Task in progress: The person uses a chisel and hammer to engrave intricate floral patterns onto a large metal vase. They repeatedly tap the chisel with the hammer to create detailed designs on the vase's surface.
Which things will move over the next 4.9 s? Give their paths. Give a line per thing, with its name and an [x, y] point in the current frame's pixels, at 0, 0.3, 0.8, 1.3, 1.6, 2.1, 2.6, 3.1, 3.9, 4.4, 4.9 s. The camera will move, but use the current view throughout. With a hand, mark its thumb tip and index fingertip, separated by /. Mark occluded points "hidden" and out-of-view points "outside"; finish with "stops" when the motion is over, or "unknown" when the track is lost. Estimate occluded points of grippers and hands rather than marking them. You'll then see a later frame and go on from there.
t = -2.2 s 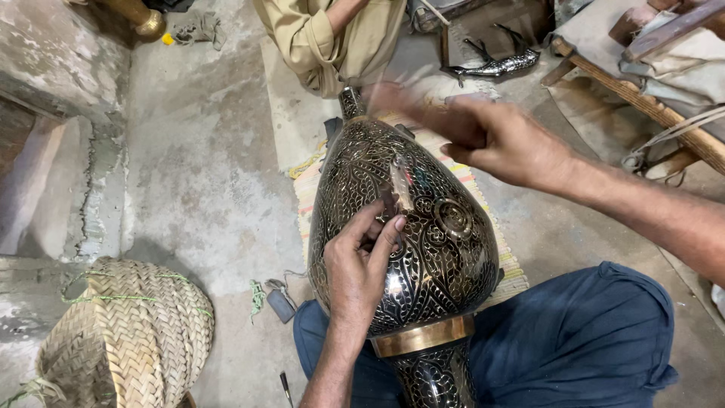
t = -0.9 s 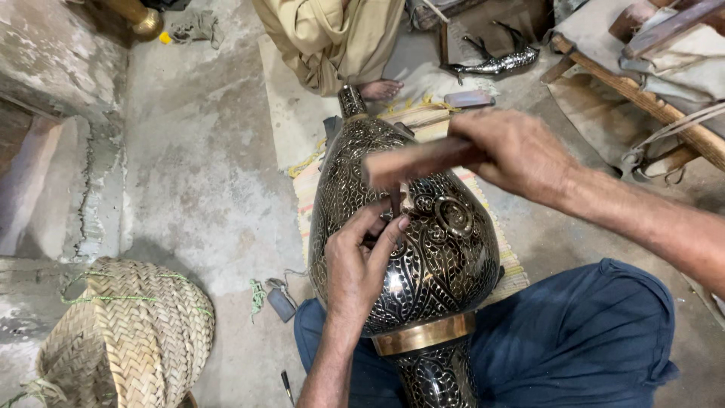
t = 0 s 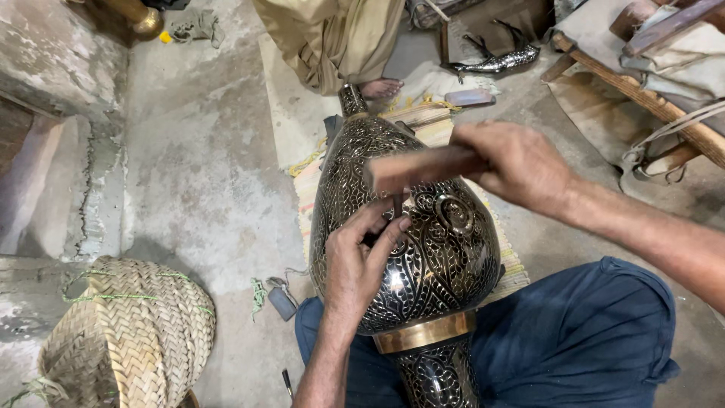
wooden mallet stick: [431, 164] [434, 157] [423, 117] [420, 164] [418, 168] [416, 168] [426, 152] [443, 120] [442, 143] [462, 115] [451, 162]
small metal chisel: [398, 207] [381, 207] [380, 204] [383, 208] [383, 212] [382, 210] [380, 206] [383, 206] [386, 204] [389, 201] [392, 205]
left hand: [407, 224]/[397, 202] [393, 221]/[388, 199] [389, 223]/[378, 206] [393, 223]/[383, 207] [392, 225]/[381, 206] [392, 227]/[381, 207] [391, 226]/[382, 206] [390, 225]/[385, 202] [391, 223]/[387, 198] [392, 222]/[393, 197] [397, 226]/[395, 199]
right hand: [462, 164]/[464, 148] [464, 171]/[462, 150] [445, 157]/[450, 137] [455, 167]/[441, 130] [453, 167]/[444, 139] [448, 165]/[445, 144] [453, 158]/[454, 137] [453, 167]/[446, 146] [456, 165]/[452, 150] [457, 169]/[460, 152] [472, 181]/[459, 161]

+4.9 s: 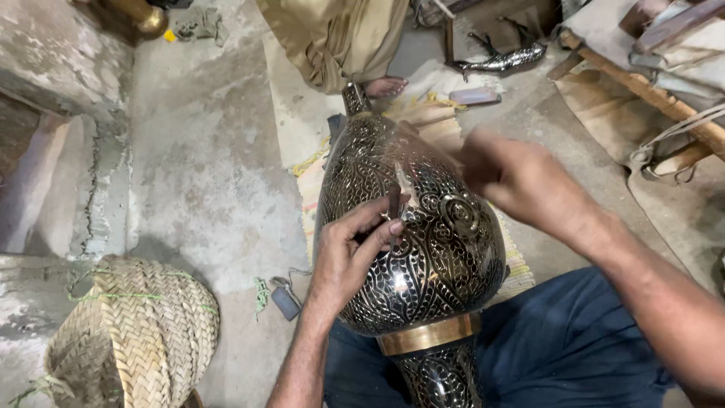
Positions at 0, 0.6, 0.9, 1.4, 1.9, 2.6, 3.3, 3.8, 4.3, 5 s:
wooden mallet stick: [453, 161] [471, 159] [475, 163] [467, 199] [476, 202] [497, 174] [528, 166] [490, 192] [492, 195] [477, 192]
small metal chisel: [394, 204] [399, 206] [400, 205] [408, 198] [403, 184] [431, 199] [434, 197] [434, 201] [431, 203] [418, 186]
left hand: [398, 224]/[397, 198] [401, 229]/[403, 201] [398, 228]/[397, 203] [419, 220]/[416, 188] [410, 199]/[413, 173] [428, 221]/[431, 195] [428, 219]/[433, 194] [431, 219]/[435, 191] [433, 218]/[433, 188] [417, 209]/[420, 185]
right hand: [474, 180]/[462, 159] [480, 185]/[477, 166] [485, 200]/[486, 180] [501, 218]/[503, 197] [506, 228]/[503, 196] [525, 199]/[528, 171] [512, 210]/[521, 198] [516, 217]/[523, 190] [517, 217]/[523, 187] [509, 202]/[506, 189]

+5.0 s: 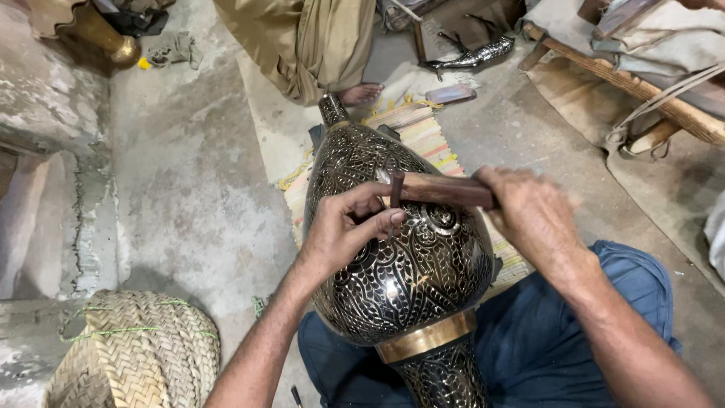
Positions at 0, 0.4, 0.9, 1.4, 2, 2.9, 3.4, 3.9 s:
wooden mallet stick: [455, 192] [460, 156] [461, 169] [481, 152] [462, 177] [460, 181] [455, 175] [487, 141]
right hand: [488, 198]/[483, 186] [487, 173]/[494, 154] [487, 188]/[482, 171] [470, 197]/[476, 164] [480, 201]/[486, 185] [483, 204]/[485, 189] [483, 179]/[486, 174] [470, 181]/[481, 161]

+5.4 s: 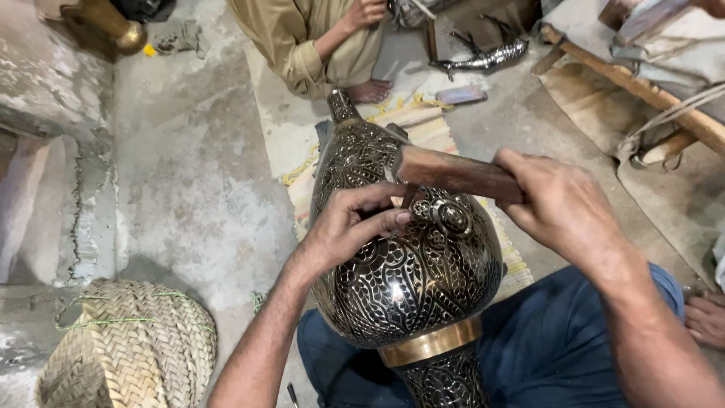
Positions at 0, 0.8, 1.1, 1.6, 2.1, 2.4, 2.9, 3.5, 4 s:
wooden mallet stick: [470, 177] [493, 148] [464, 180] [470, 178] [482, 204] [498, 186] [500, 195] [491, 195] [502, 190]
small metal chisel: [407, 197] [408, 195] [405, 199] [409, 196] [257, 251] [269, 249] [287, 245] [305, 242] [366, 280]
left hand: [406, 217]/[412, 193] [401, 217]/[412, 192] [402, 215]/[407, 192] [404, 219]/[413, 191] [271, 259]/[265, 247] [326, 261]/[332, 251] [334, 255]/[344, 251] [306, 245]/[317, 245] [381, 294]/[372, 279]
right hand: [502, 196]/[496, 168] [487, 197]/[489, 158] [498, 202]/[502, 176] [496, 201]/[503, 180] [502, 228]/[505, 203] [483, 195]/[490, 207] [490, 195]/[481, 208] [483, 222]/[468, 228] [494, 216]/[513, 183]

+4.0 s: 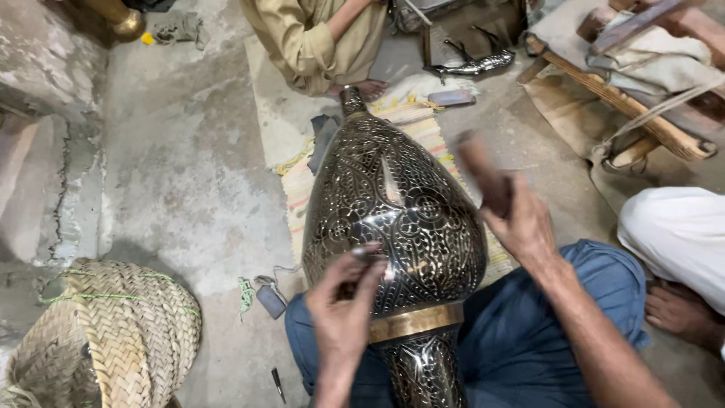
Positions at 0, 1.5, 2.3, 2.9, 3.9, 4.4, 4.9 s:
wooden mallet stick: [489, 181] [477, 234] [502, 220] [475, 230] [531, 211] [527, 213] [480, 232]
small metal chisel: [365, 252] hidden [428, 242] hidden [436, 239] [438, 239] hidden
left hand: [378, 265]/[370, 251] [420, 264]/[423, 240] [422, 264]/[424, 239] [423, 262]/[426, 233] [426, 266]/[430, 235] [426, 263]/[432, 233] [430, 264]/[434, 239]
right hand: [482, 205]/[500, 175] [505, 240]/[507, 217] [503, 229]/[513, 206] [503, 241]/[505, 218] [500, 238]/[505, 219] [501, 235]/[508, 220] [494, 238]/[503, 223]

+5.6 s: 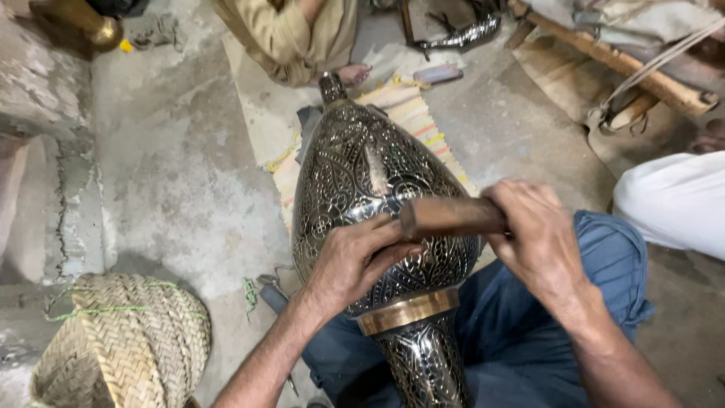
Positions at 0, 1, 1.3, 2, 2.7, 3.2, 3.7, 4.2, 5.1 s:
wooden mallet stick: [464, 216] [505, 210] [512, 199] [481, 219] [464, 195] [467, 178] [459, 193] [533, 156] [463, 188]
small metal chisel: hidden [431, 230] [432, 227] [427, 234] [383, 207] [399, 221] [399, 225] [402, 217] [408, 218]
left hand: [414, 252]/[419, 227] [415, 254]/[422, 225] [416, 254]/[426, 222] [417, 258]/[427, 229] [397, 235]/[400, 207] [402, 248]/[399, 221] stops
right hand: [489, 225]/[489, 203] [492, 215]/[500, 199] [484, 217]/[491, 204] [490, 220]/[494, 211] [486, 216]/[491, 192] [496, 192]/[491, 161] [489, 201]/[482, 175] [483, 190]/[496, 165] [482, 202]/[487, 188]

